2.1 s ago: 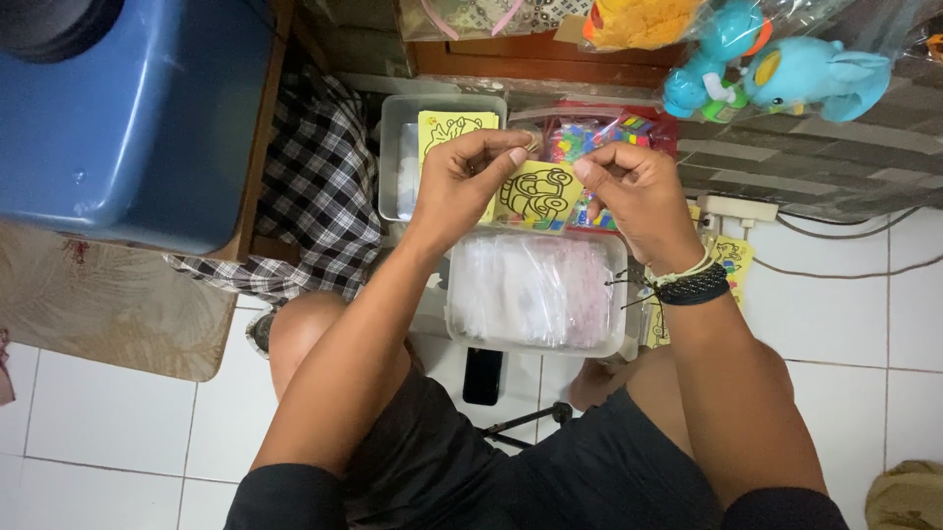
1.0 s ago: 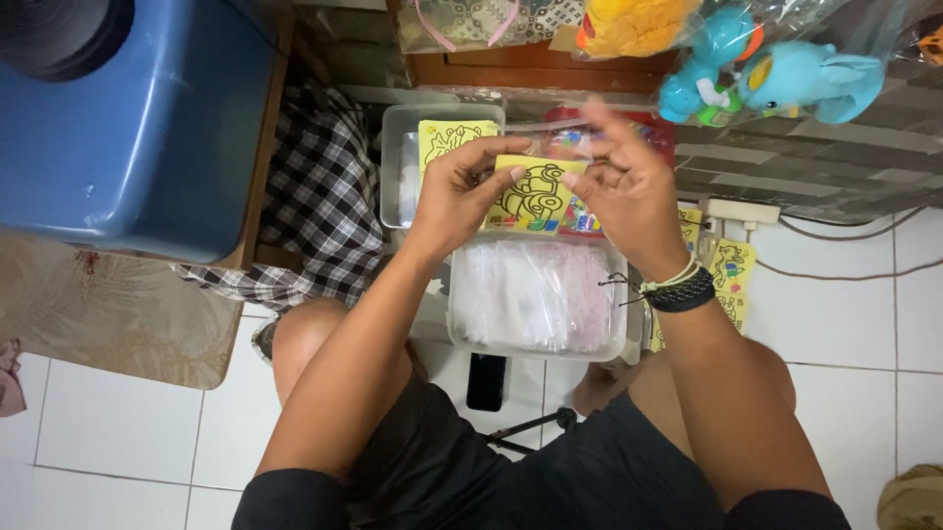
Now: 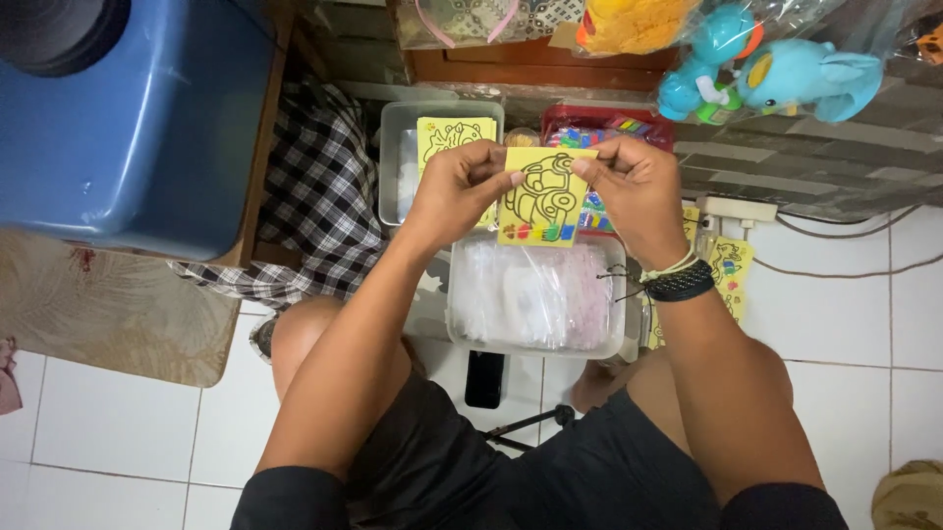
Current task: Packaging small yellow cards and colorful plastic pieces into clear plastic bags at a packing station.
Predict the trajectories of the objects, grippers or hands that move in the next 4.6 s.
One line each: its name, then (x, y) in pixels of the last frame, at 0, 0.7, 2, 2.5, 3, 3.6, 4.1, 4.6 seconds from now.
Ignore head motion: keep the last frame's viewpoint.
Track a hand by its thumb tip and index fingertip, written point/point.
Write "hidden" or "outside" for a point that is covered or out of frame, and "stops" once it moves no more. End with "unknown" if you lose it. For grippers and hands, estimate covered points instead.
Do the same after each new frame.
bagged yellow car card with colored pieces: (542, 196) (539, 176) (637, 162) (831, 232) (798, 243) (738, 264) (728, 258) (728, 258)
left hand: (512, 177)/(512, 169) (511, 169)/(506, 160) (522, 199)/(532, 185) (507, 184)/(504, 190) (530, 253)/(532, 248) (484, 285)/(492, 276) (500, 270)/(502, 263) (495, 278)/(495, 280)
right hand: (577, 157)/(585, 154) (572, 166)/(579, 154) (657, 146)/(668, 155) (782, 229)/(791, 233) (794, 267)/(801, 275) (752, 268)/(754, 271) (747, 267)/(773, 258) (775, 157)/(791, 159)

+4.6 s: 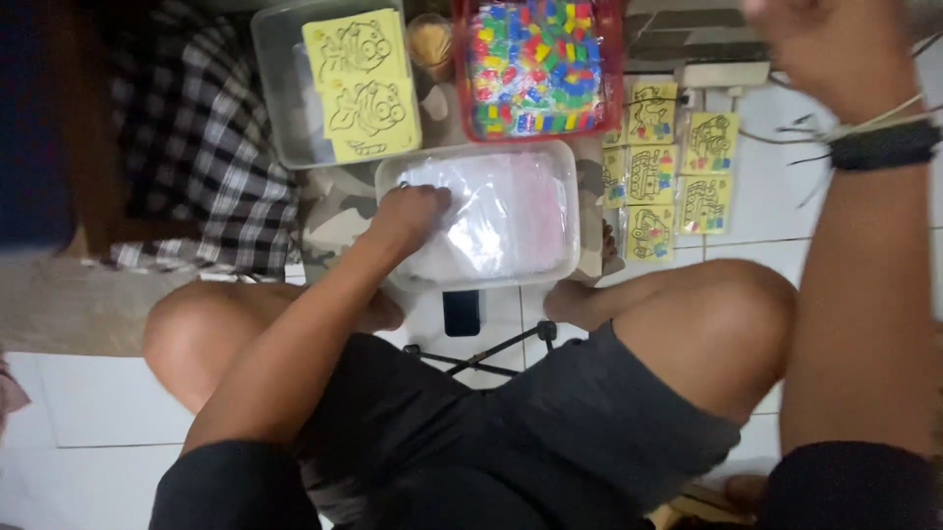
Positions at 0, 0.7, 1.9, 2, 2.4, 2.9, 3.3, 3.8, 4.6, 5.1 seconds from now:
small clear plastic bag: hidden (450, 199) (402, 131) (400, 122) (391, 106) (386, 107) outside outside (275, 1) (414, 89)
yellow fish card: (368, 110) (368, 110) (368, 110) (368, 110) (368, 110) (368, 110) (368, 110) (368, 110) (458, 6) outside
left hand: (433, 211)/(434, 212) (411, 209)/(417, 214) (404, 168)/(418, 154) (395, 160)/(403, 143) (392, 143)/(389, 124) (368, 124)/(366, 101) (248, 49)/(229, 24) (213, 33)/(195, 22) (290, 64)/(281, 52) (414, 139)/(416, 119)
right hand: (733, 0)/outside (472, 206)/(478, 196) (411, 88)/(407, 50) (415, 69)/(417, 12) (406, 151)/(406, 103) (428, 96)/(428, 77) (394, 133)/(385, 123) (366, 112)/(344, 71) (475, 41)/outside (504, 2)/outside

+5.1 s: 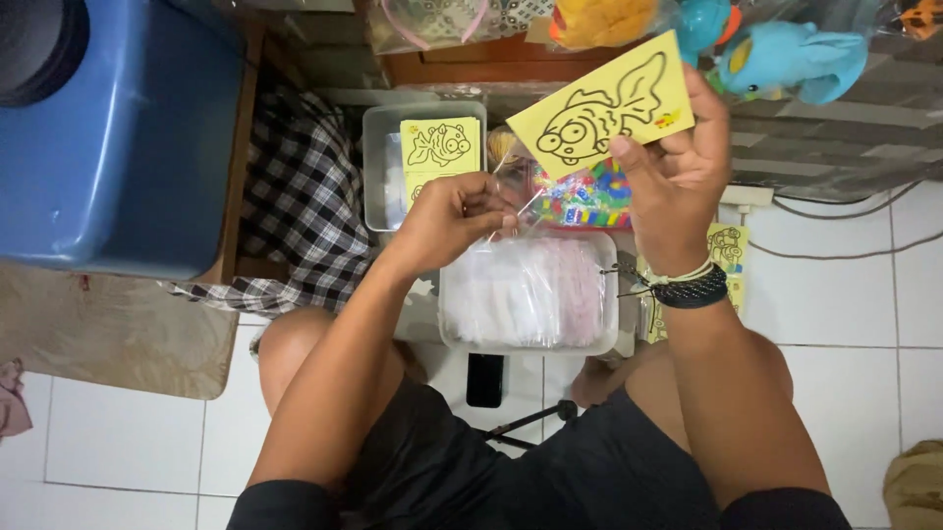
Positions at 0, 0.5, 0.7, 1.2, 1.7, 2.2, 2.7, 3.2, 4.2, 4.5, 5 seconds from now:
small clear plastic bag: (523, 184) (519, 203) (515, 208) (514, 206) (522, 196) (508, 195) (503, 208) (517, 196) (517, 213) (520, 212) (501, 172)
yellow fish card: (604, 107) (562, 134) (558, 139) (548, 153) (534, 179) (502, 208) (492, 227) (501, 211) (502, 229) (506, 228) (483, 195)
left hand: (516, 220)/(520, 206) (501, 214)/(520, 201) (497, 213)/(520, 203) (496, 207)/(516, 188) (505, 211)/(513, 204) (511, 204)/(516, 199) (501, 200)/(515, 176) (488, 200)/(502, 190) (492, 219)/(507, 209) (490, 220)/(504, 206) (473, 192)/(479, 173)
right hand: (615, 137)/(684, 74) (579, 155)/(619, 86) (579, 154)/(613, 88) (572, 161)/(594, 96) (570, 156)/(571, 125) (532, 187)/(533, 172) (524, 201)/(522, 186) (569, 156)/(555, 174) (541, 221)/(538, 210) (548, 211)/(541, 205) (590, 158)/(584, 149)

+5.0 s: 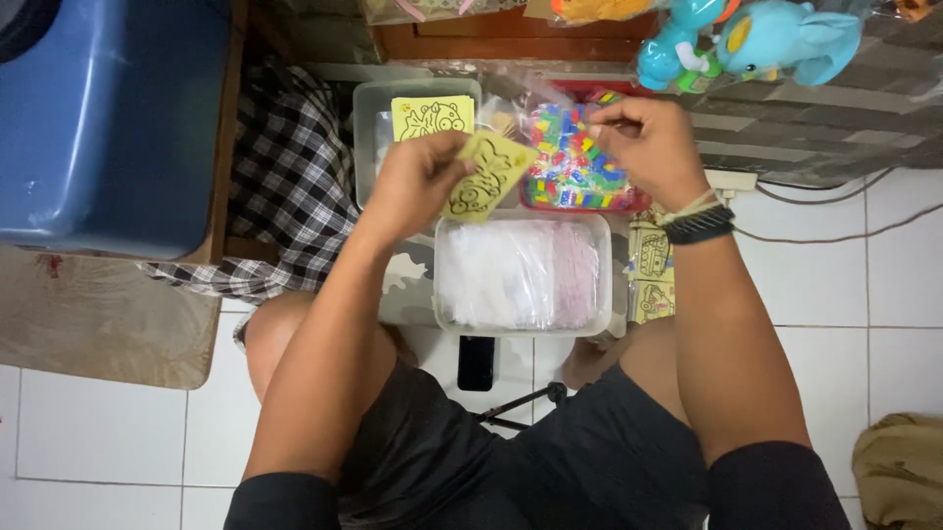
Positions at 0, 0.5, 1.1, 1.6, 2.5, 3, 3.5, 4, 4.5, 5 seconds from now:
small clear plastic bag: (504, 150) (477, 123) (461, 111) (471, 110) (492, 124) (516, 152) (531, 177) (531, 180) (532, 178) (526, 161)
yellow fish card: (485, 174) (465, 154) (451, 149) (461, 146) (478, 157) (501, 175) (514, 192) (517, 193) (519, 192) (514, 184)
strip of colorful plastic pieces: hidden hidden hidden hidden (631, 92) (638, 119) (572, 158) (558, 171) (552, 178) (538, 186)
left hand: (475, 171)/(480, 151) (447, 141)/(456, 128) (437, 133)/(443, 113) (447, 131)/(454, 113) (462, 142)/(466, 129) (494, 162)/(498, 149) (502, 186)/(509, 169) (506, 187)/(512, 170) (515, 180)/(525, 165) (513, 173)/(522, 153)
right hand: (592, 137)/(586, 128) (590, 170)/(588, 157) (599, 168)/(597, 157) (603, 180)/(591, 160) (631, 110)/(648, 78) (636, 115)/(640, 105) (585, 142)/(583, 135) (565, 157)/(572, 147) (560, 159)/(563, 146) (551, 158)/(558, 140)

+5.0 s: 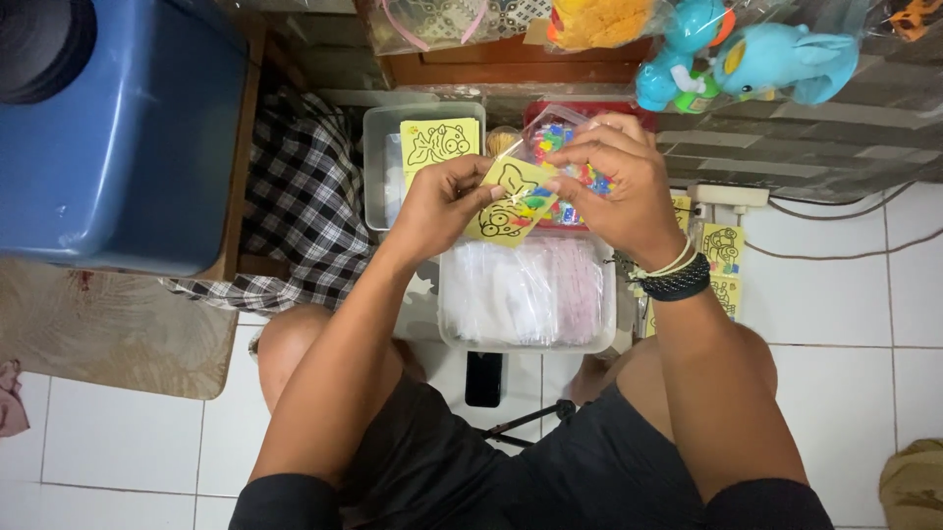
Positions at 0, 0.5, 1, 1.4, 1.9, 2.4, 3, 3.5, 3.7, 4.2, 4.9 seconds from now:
small clear plastic bag: (522, 180) (517, 176) (444, 110) (433, 109) (415, 111) (415, 111) (431, 109) (503, 164) (525, 184) (536, 202) (526, 184)
yellow fish card: (510, 202) (507, 195) (438, 136) (428, 135) (415, 132) (413, 133) (429, 131) (490, 182) (513, 201) (524, 217) (513, 204)
strip of colorful plastic pieces: (533, 203) (525, 204) (454, 136) (444, 138) (428, 133) (425, 135) (442, 134) (506, 188) (530, 208) (541, 224) (526, 212)
wooden toothpick: hidden hidden hidden hidden hidden hidden (541, 147) (595, 140) (583, 156) (544, 184) (581, 157)
left hand: (509, 191)/(519, 171) (499, 182)/(508, 176) (419, 126)/(425, 112) (411, 124)/(416, 108) (400, 120)/(402, 105) (395, 121)/(398, 112) (412, 119)/(417, 107) (480, 171)/(479, 170) (501, 189)/(505, 187) (513, 204)/(523, 186) (506, 191)/(510, 186)
right hand: (544, 177)/(551, 159) (550, 172)/(559, 171) (567, 150)/(567, 144) (509, 179)/(499, 150) (519, 161)/(509, 153) (520, 145)/(513, 131) (560, 124)/(566, 119) (635, 119)/(670, 114) (609, 133)/(631, 128) (549, 173)/(565, 153) (609, 132)/(628, 119)

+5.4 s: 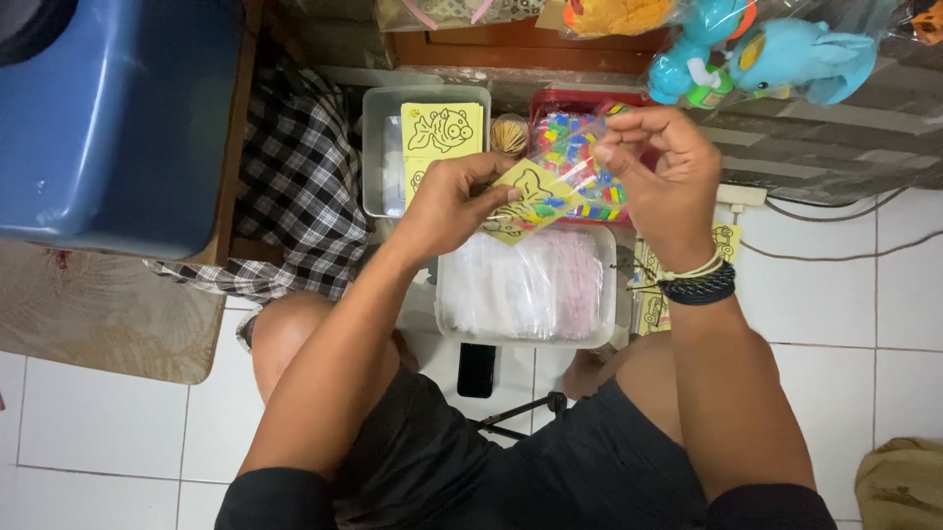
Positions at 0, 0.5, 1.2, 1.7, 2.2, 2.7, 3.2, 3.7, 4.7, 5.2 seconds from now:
small clear plastic bag: (539, 183) (540, 180) (548, 166) (538, 173) (531, 166) (541, 154) (541, 143) (537, 165) (530, 183) (528, 193)
yellow fish card: (526, 202) (530, 198) (540, 185) (532, 200) (525, 185) (532, 172) (534, 167) (537, 171) (530, 187) (528, 193)
strip of colorful plastic pieces: (542, 209) (545, 207) (556, 187) (546, 202) hidden hidden hidden (557, 183) (540, 189) (543, 194)
left hand: (520, 193)/(530, 175) (519, 190)/(529, 170) (530, 178)/(540, 151) (526, 158)/(531, 157) (513, 153)/(514, 161) (508, 153)/(509, 158) (504, 151)/(500, 130) (509, 165)/(518, 151) (491, 160)/(498, 142) (492, 166)/(491, 162)
right hand: (590, 146)/(612, 122) (598, 142)/(587, 131) (588, 147)/(593, 144) (564, 160)/(568, 155) (565, 156)/(558, 163) (579, 140)/(562, 159) (575, 141)/(557, 159) (583, 138)/(562, 155) (557, 174)/(558, 150) (552, 169)/(559, 167)

